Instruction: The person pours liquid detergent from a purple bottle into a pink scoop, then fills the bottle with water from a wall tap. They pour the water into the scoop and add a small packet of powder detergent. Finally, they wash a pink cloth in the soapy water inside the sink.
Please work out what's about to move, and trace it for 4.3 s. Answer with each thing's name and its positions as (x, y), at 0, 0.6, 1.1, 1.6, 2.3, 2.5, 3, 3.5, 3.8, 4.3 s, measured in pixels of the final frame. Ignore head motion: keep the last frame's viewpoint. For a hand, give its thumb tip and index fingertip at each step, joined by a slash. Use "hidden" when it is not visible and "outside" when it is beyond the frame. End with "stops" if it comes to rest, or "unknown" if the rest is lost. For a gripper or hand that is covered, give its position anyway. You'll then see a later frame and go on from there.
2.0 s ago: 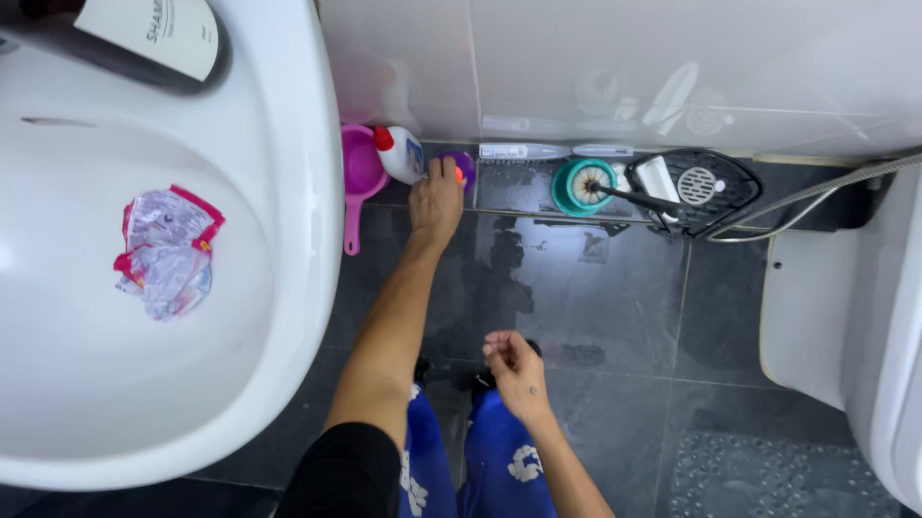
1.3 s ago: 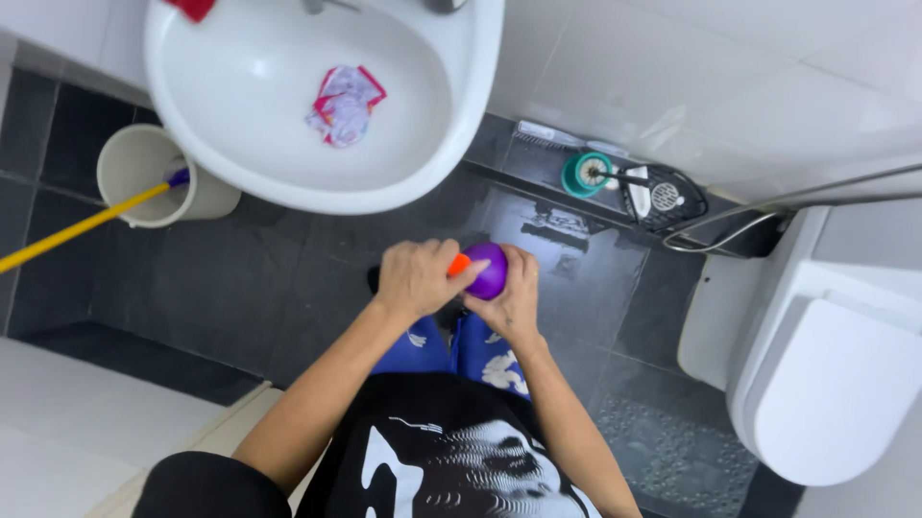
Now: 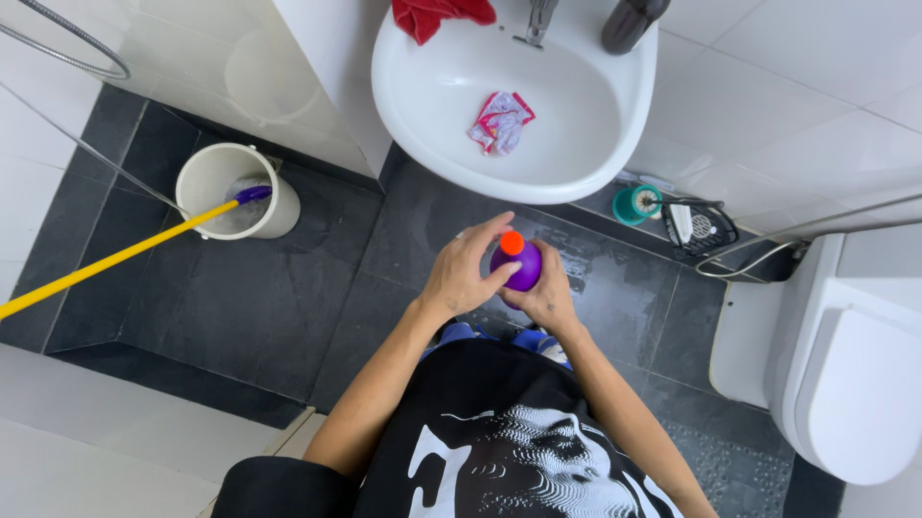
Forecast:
purple detergent bottle: (516, 268) (577, 287) (838, 443) outside outside outside outside outside outside (558, 416)
orange bottle cap: (511, 242) (588, 262) (897, 448) outside hidden hidden outside outside outside hidden
pink cloth: hidden hidden hidden hidden hidden hidden outside outside outside (614, 374)
left hand: (517, 269)/(510, 213) (575, 291)/(586, 236) (835, 447)/(874, 420) outside unknown
right hand: (502, 289)/(534, 241) (552, 300)/(596, 267) (795, 427)/(856, 439) outside unknown

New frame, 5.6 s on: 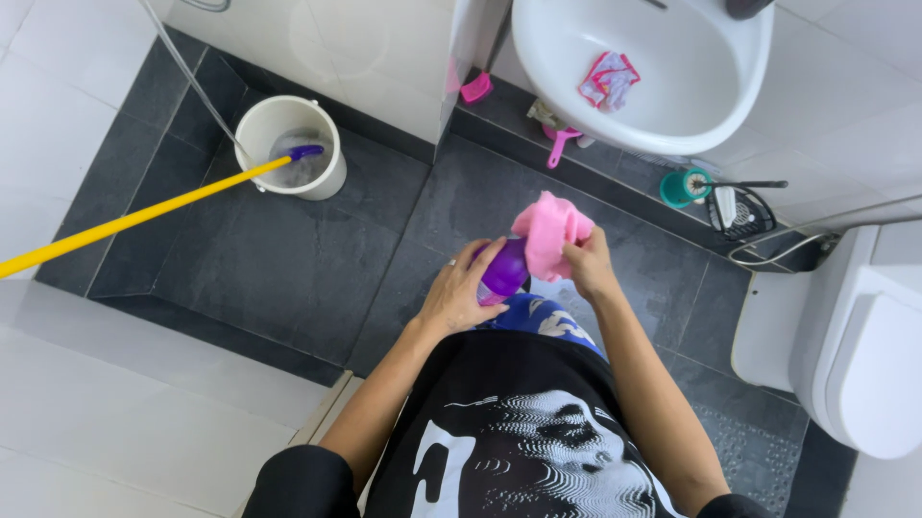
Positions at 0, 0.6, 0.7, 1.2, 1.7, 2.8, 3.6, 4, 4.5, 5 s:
purple detergent bottle: (501, 272) (509, 276) (509, 274) (503, 270) (484, 219) (262, 143) (180, 17) (291, 71) (462, 131) (644, 250)
orange bottle cap: hidden hidden hidden (476, 232) (442, 206) (214, 147) (118, 20) (248, 63) (435, 103) (571, 211)
pink cloth: (550, 233) (564, 226) (551, 233) (488, 208) (442, 185) (196, 133) outside (234, 42) (441, 85) (586, 212)
left hand: (503, 309)/(499, 238) (508, 313)/(496, 239) (509, 314)/(495, 240) (509, 315)/(489, 230) (521, 253)/(452, 199) (307, 154)/(218, 137) (219, 9)/(126, 19) (335, 86)/(257, 58) (476, 176)/(443, 99) (574, 214)/(570, 205)
right hand: (557, 244)/(548, 230) (586, 214)/(566, 205) (573, 221)/(552, 214) (493, 221)/(481, 215) (468, 157)/(450, 179) outside outside (270, 45)/(265, 19) (449, 138)/(469, 96) (637, 254)/(667, 226)

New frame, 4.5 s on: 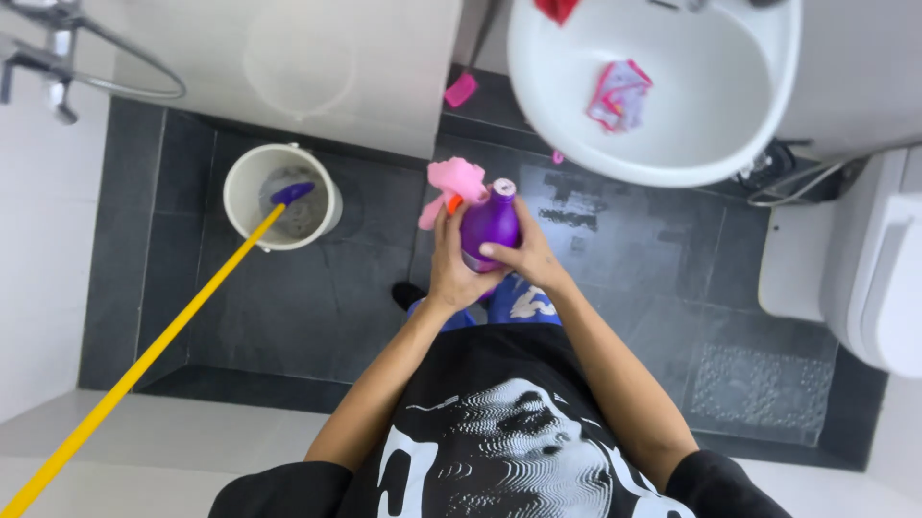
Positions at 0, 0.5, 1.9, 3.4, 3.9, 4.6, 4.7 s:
purple detergent bottle: (490, 230) (693, 301) (639, 301) outside outside outside outside
orange bottle cap: (454, 204) (604, 253) hidden (704, 306) (683, 291) stops
pink cloth: (455, 181) (618, 252) (585, 201) (708, 346) (683, 334) (680, 335) (688, 336)
pink plastic scoop: (558, 155) hidden (606, 133) (844, 251) (833, 227) (820, 214) (824, 211)
left hand: (511, 269)/(463, 201) (609, 260)/(600, 243) (586, 181)/(582, 186) (740, 322)/(720, 326) (720, 310)/(698, 314) (719, 311)/(697, 316) (726, 312)/(706, 316)
right hand: (480, 246)/(488, 191) (688, 308)/(713, 268) (633, 299)/(643, 286) outside outside outside/(916, 197) (916, 251)/(902, 187)

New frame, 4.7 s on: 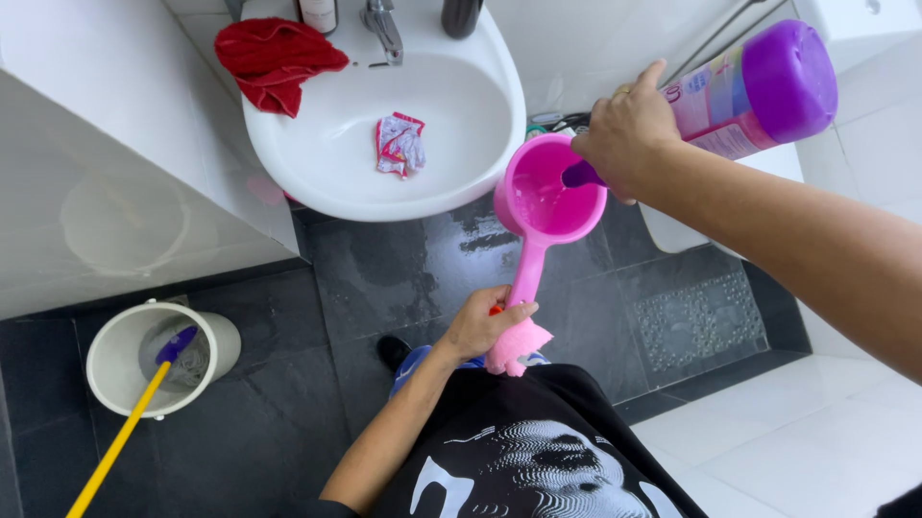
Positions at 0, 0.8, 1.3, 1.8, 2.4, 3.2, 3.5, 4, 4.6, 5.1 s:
purple detergent bottle: (723, 104) (703, 125) (756, 126) (772, 146) (736, 170) (721, 193) (625, 257) (592, 270) (602, 229) (619, 163)
orange bottle cap: (497, 309) (503, 318) (522, 323) (531, 323) (530, 318) (512, 312) (510, 309) (505, 313) (447, 344) (399, 377)
pink cloth: (516, 344) (523, 352) (541, 360) (549, 361) (546, 357) (527, 349) (521, 347) (514, 348) (468, 379) (429, 407)
pink plastic scoop: (550, 194) (551, 205) (582, 217) (593, 223) (587, 224) (571, 219) (558, 216) (539, 220) (502, 237) (450, 251)
left hand: (531, 309)/(527, 317) (538, 317)/(533, 323) (558, 325)/(550, 333) (567, 327)/(558, 335) (564, 323)/(557, 330) (545, 317)/(539, 325) (540, 315)/(535, 321) (532, 316)/(524, 323) (477, 343)/(481, 347) (428, 374)/(438, 374)
right hand: (631, 196)/(599, 150) (623, 203)/(611, 159) (660, 202)/(645, 159) (676, 213)/(667, 176) (653, 228)/(651, 195) (636, 244)/(635, 208) (578, 260)/(602, 192) (572, 251)/(576, 217) (588, 264)/(607, 189) (618, 156)/(662, 117)

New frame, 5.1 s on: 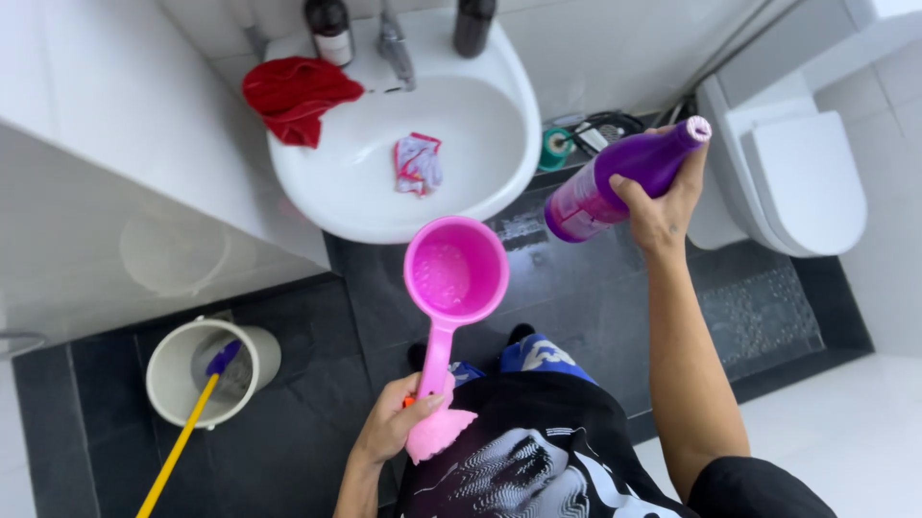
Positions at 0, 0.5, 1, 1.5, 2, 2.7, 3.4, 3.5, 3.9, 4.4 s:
purple detergent bottle: (619, 184) (740, 102) (736, 11) outside outside outside outside outside outside outside
orange bottle cap: (409, 401) (540, 311) (625, 249) (637, 165) (686, 171) (682, 166) (678, 169) (677, 169) (671, 165) (675, 155)
pink cloth: (438, 430) (564, 342) (659, 267) (667, 185) (719, 179) (714, 176) (710, 180) (709, 180) (702, 177) (707, 165)
pink plastic scoop: (455, 276) (594, 211) (632, 146) (655, 65) (668, 66) (663, 62) (667, 64) (667, 65) (658, 61) (653, 55)
left hand: (437, 398)/(447, 397) (571, 311)/(572, 315) (648, 243)/(648, 244) (666, 157)/(665, 163) (706, 159)/(702, 166) (700, 154)/(698, 162) (697, 156)/(698, 162) (696, 156)/(697, 163) (692, 152)/(690, 157) (697, 138)/(696, 144)
right hand: (618, 177)/(661, 136) (731, 94)/(780, 54) outside outside outside outside outside outside outside outside

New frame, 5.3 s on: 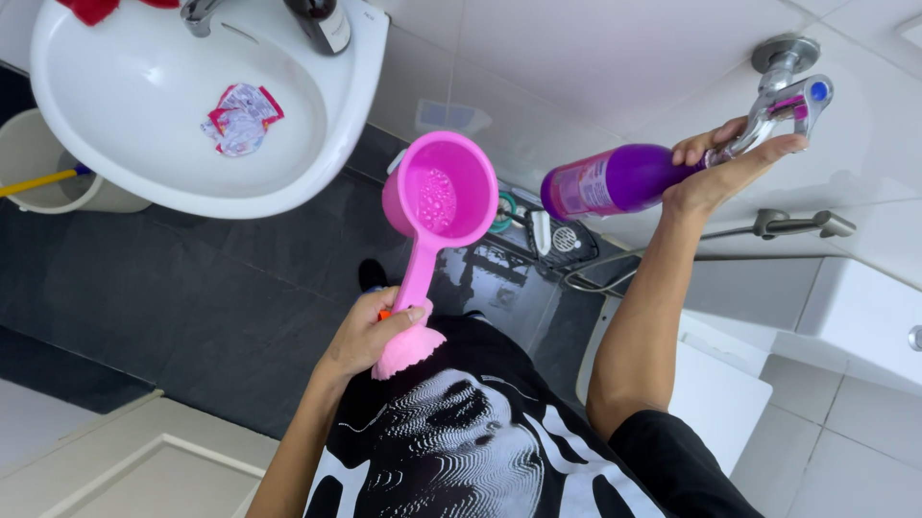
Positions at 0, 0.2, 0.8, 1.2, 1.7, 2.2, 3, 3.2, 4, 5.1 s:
purple detergent bottle: (617, 180) (617, 180) (613, 180) (615, 184) (615, 185) (612, 177) (632, 184) (608, 195) (584, 249) (222, 295)
orange bottle cap: (385, 314) (386, 317) (380, 313) (387, 314) (379, 314) (375, 312) (385, 290) (362, 295) (303, 396) hidden
pink cloth: (408, 347) (408, 350) (398, 347) (403, 348) (395, 348) (389, 347) (400, 327) (369, 333) (336, 427) (181, 267)
pink plastic scoop: (441, 197) (440, 201) (440, 197) (446, 201) (438, 201) (432, 202) (472, 200) (464, 224) (368, 269) (117, 119)
chrome tap lever with blue dot: (811, 105) (818, 103) (831, 101) (833, 103) (832, 105) (836, 105) (829, 106) (814, 124) hidden hidden
left hand: (418, 312)/(426, 316) (419, 316)/(424, 321) (414, 316)/(416, 320) (420, 317)/(417, 324) (413, 318)/(411, 323) (409, 314)/(404, 323) (412, 297)/(423, 302) (389, 305)/(403, 309) (334, 396)/(347, 390) (148, 214)/(172, 208)
right hand: (803, 155)/(730, 144) (811, 157)/(733, 143) (826, 164)/(741, 148) (828, 159)/(744, 147) (831, 160)/(739, 138) (829, 166)/(741, 138) (829, 171)/(739, 146) (827, 190)/(714, 156) (708, 178)/(674, 176) (241, 227)/(250, 236)

